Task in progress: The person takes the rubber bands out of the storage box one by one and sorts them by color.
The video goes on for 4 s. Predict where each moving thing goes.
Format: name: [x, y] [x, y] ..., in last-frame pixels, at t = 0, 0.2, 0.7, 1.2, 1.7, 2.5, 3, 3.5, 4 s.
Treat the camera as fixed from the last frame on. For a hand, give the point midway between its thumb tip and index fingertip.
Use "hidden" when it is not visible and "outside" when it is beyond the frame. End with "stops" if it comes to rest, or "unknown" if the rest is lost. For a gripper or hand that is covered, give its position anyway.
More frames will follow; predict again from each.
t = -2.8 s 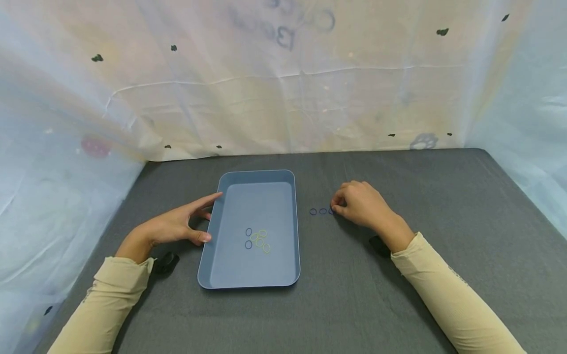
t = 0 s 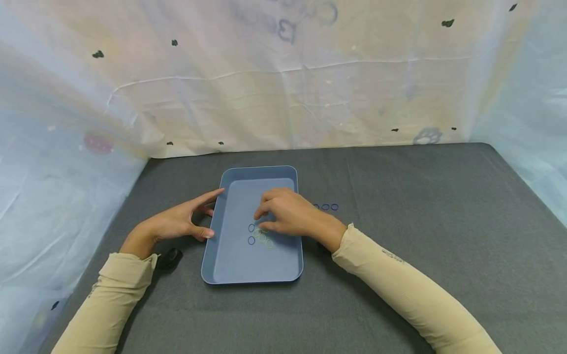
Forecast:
blue rubber band: [252, 227] [252, 227] [252, 227] [252, 228] [252, 224] [268, 215] [281, 210] [298, 207] [313, 204]
right hand: [254, 226] [251, 227] [246, 227] [248, 228] [250, 225] [267, 217] [280, 213] [297, 210] [311, 207]

